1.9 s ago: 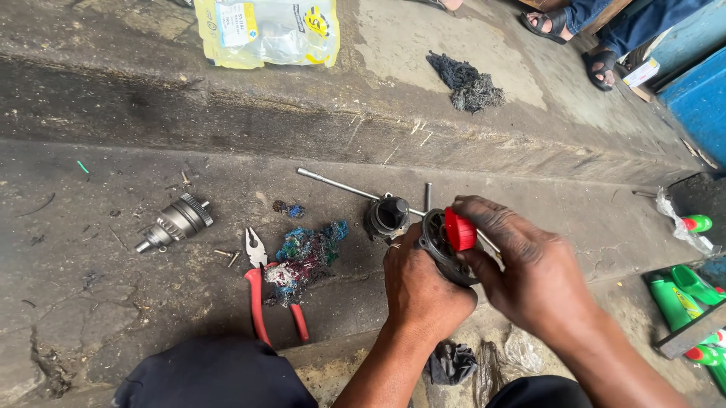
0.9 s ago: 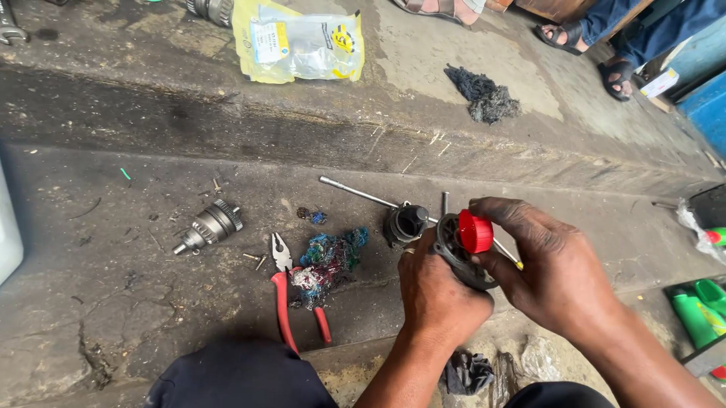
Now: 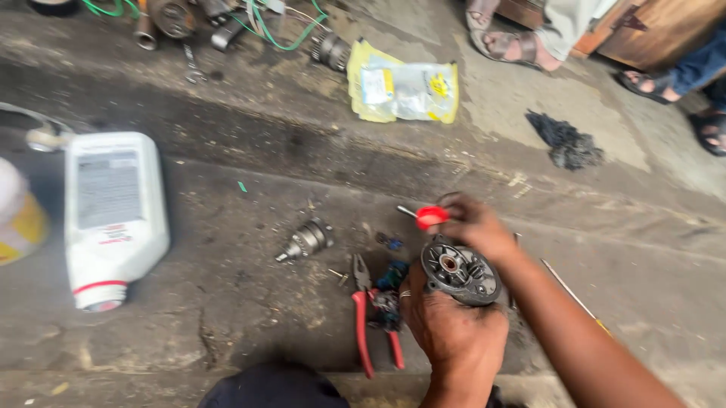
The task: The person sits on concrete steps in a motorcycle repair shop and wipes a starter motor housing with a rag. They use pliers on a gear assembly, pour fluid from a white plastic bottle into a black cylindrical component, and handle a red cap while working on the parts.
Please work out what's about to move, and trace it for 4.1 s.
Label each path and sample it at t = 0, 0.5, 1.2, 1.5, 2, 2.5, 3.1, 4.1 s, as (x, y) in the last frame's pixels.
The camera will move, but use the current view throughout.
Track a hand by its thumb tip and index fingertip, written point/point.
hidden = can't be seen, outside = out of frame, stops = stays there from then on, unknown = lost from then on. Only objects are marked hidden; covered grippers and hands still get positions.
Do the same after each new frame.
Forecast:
red bottle cap: (431, 218) (385, 222) stops
black cylindrical starter motor housing: (461, 274) (447, 267) (516, 297) (517, 291) (468, 278) (445, 273) (502, 301) (533, 310)
blue multicoloured thread rag: (390, 291) (390, 291) (390, 291) (390, 291) (390, 291) (390, 291) (390, 291) (407, 284)
left hand: (492, 284)/(445, 246) (477, 290)/(448, 255) (542, 312)/(521, 267) (545, 331)/(519, 272) (496, 307)/(491, 261) (481, 303)/(462, 263) (501, 340)/(499, 284) (382, 274)/(364, 262)
right hand: (433, 231)/(437, 203) (465, 214)/(459, 207) (499, 276)/(492, 265) (508, 263)/(500, 249) (437, 281)/(434, 261) (465, 332)/(451, 248) (471, 346)/(515, 287) (534, 335)/(560, 288)

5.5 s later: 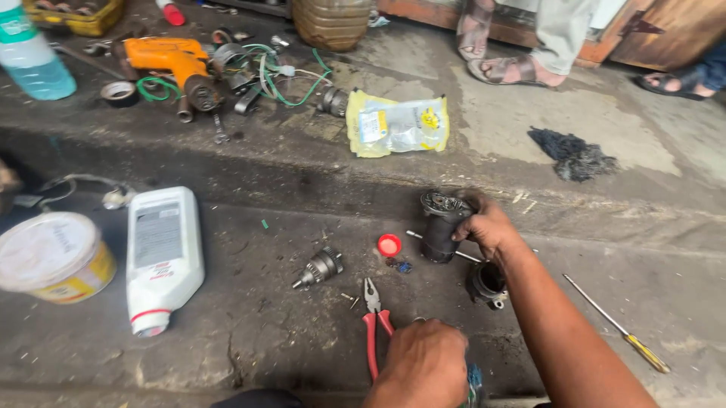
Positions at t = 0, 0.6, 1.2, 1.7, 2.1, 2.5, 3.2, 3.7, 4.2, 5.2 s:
blue multicoloured thread rag: (472, 383) (478, 382) (386, 270) (390, 273) (394, 276) stops
yellow and clear parts packet: (397, 125) (397, 125) (377, 122) (346, 206) (423, 255) (501, 285) (576, 303) (523, 308) (579, 314) outside
yellow-handled screwdriver: (618, 326) (618, 326) (618, 326) (618, 326) (589, 297) (581, 315) (642, 330) (568, 395) (592, 357) outside
left hand: (454, 366)/(454, 359) (462, 376)/(454, 364) (444, 306)/(416, 259) (355, 207)/(353, 203) (410, 244)/(401, 243) (476, 266)/(468, 263) (524, 256)/(520, 260) (468, 245)/(481, 254) (517, 259)/(540, 266) outside/(570, 391)
right hand: (457, 235)/(455, 195) (457, 240)/(483, 187) (389, 150)/(391, 101) (381, 268)/(375, 205) (599, 301)/(595, 295) (562, 310)/(554, 310) (603, 330)/(594, 320) (572, 396)/(554, 384) (545, 325)/(536, 330) (711, 329)/(700, 318)

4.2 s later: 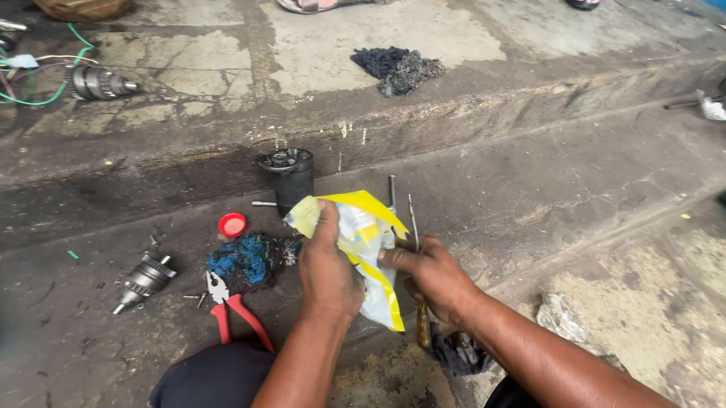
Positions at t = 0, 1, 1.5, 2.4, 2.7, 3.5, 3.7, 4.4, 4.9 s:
yellow and clear parts packet: (361, 247) outside outside outside outside outside outside outside hidden
yellow-handled screwdriver: (419, 272) (515, 235) (452, 279) (409, 225) (433, 217) (442, 264) (443, 259) (438, 313) (439, 376)
translucent plastic wrapper: hidden (463, 255) (378, 259) (385, 265) (400, 272) (363, 266) (374, 273) (357, 258) (369, 260)
shiny metal starter drive gear: hidden (466, 271) (383, 272) (391, 283) (400, 284) (364, 273) (374, 280) (357, 267) (372, 266)
left hand: (322, 206)/(354, 204) (459, 393)/(431, 302) (377, 246)/(381, 242) (395, 261)/(396, 262) (383, 255)/(394, 264) (353, 244)/(342, 238) (367, 250)/(355, 245) (333, 239)/(326, 246) (393, 278)/(368, 248)
right hand: (383, 256)/(384, 261) (490, 214)/(480, 207) (406, 246)/(404, 243) (418, 218)/(406, 219) (408, 216)/(419, 222) (386, 265)/(395, 269) (393, 262)/(401, 269) (376, 246)/(371, 242) (381, 230)/(386, 225)

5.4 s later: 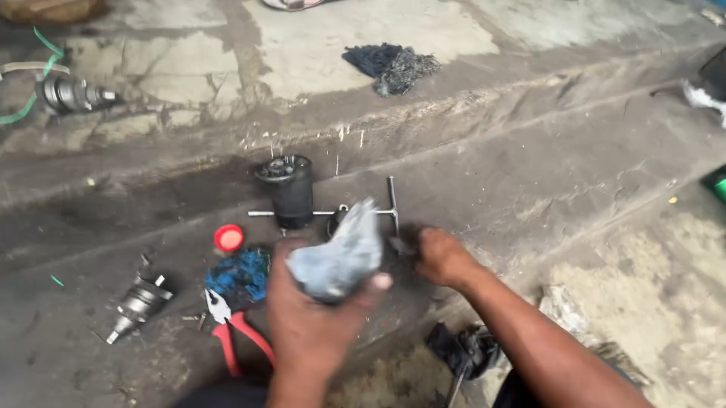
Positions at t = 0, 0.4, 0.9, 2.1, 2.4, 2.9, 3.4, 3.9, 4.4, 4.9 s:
translucent plastic wrapper: (338, 256) (341, 264) (376, 261) (369, 177) outside hidden hidden hidden hidden hidden
shiny metal starter drive gear: (336, 267) (342, 273) (379, 270) (398, 237) (408, 204) (346, 291) (328, 293) (296, 314) (180, 338) outside
left hand: (375, 276)/(332, 247) (321, 248)/(316, 250) (371, 201)/(353, 210) (314, 87)/(303, 105) (381, 314)/(347, 265) (300, 257)/(293, 253) (296, 276)/(291, 265) (247, 294)/(253, 291) (91, 339)/(139, 331) outside
right hand: (423, 257)/(406, 228) (367, 272)/(358, 243) (409, 200)/(352, 218) (417, 219)/(378, 239) (436, 186)/(415, 209) (370, 318)/(346, 258) (341, 305)/(330, 268) (311, 307)/(302, 298) (270, 272)/(256, 266) outside

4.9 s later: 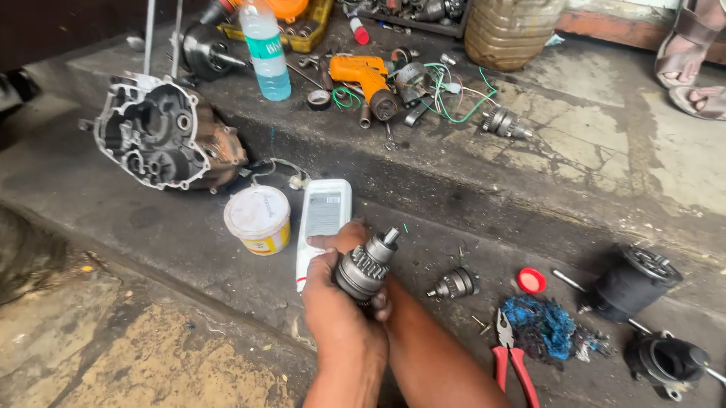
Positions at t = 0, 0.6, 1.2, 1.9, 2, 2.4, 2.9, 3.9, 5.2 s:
shiny metal starter drive gear: (366, 266) (374, 259) (425, 260) (426, 262) (427, 263) (430, 263) (432, 264) (435, 265) (439, 267)
white plastic oil bottle: (324, 224) (449, 190) (635, 190) (620, 191) stops
left hand: (324, 254)/(354, 242) (339, 244)/(353, 244) (392, 241)/(409, 250) (393, 243)/(408, 247) (394, 243)/(408, 249) (397, 244)/(411, 249) (400, 245)/(413, 247) (404, 244)/(416, 252) (409, 245)/(422, 252)
right hand: (313, 239)/(349, 226) (456, 202)/(449, 210) (608, 218)/(620, 210) (589, 222)/(616, 216) (591, 222)/(616, 215) (588, 221)/(614, 216) (586, 222)/(613, 215) (586, 221)/(614, 213) (585, 222)/(618, 213)

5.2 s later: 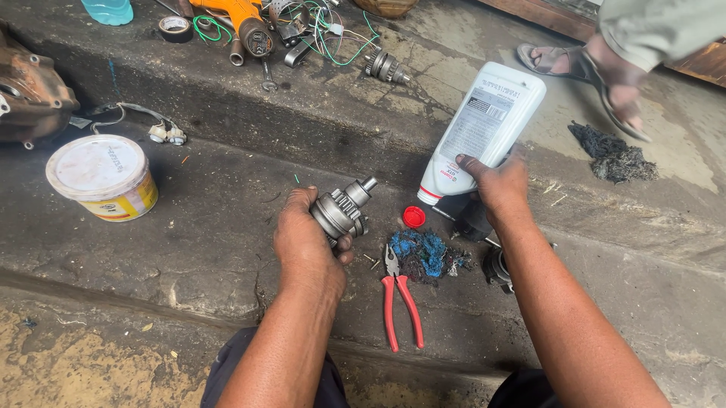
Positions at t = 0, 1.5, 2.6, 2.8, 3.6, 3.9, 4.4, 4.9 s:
white plastic oil bottle: (484, 131) (473, 139) (474, 141) (488, 135) (515, 123) (510, 125) (493, 113) (248, 193)
left hand: (308, 190)/(323, 197) (316, 189)/(328, 196) (316, 190)/(329, 198) (317, 188)/(330, 197) (316, 189)/(330, 197) (324, 189)/(338, 199) (450, 303)/(425, 297) (423, 313)/(410, 312)
right hand: (460, 162)/(484, 153) (450, 174)/(493, 154) (452, 176)/(494, 157) (464, 168)/(504, 156) (509, 134)/(516, 134) (510, 130)/(513, 137) (521, 100)/(508, 105) (271, 182)/(280, 184)

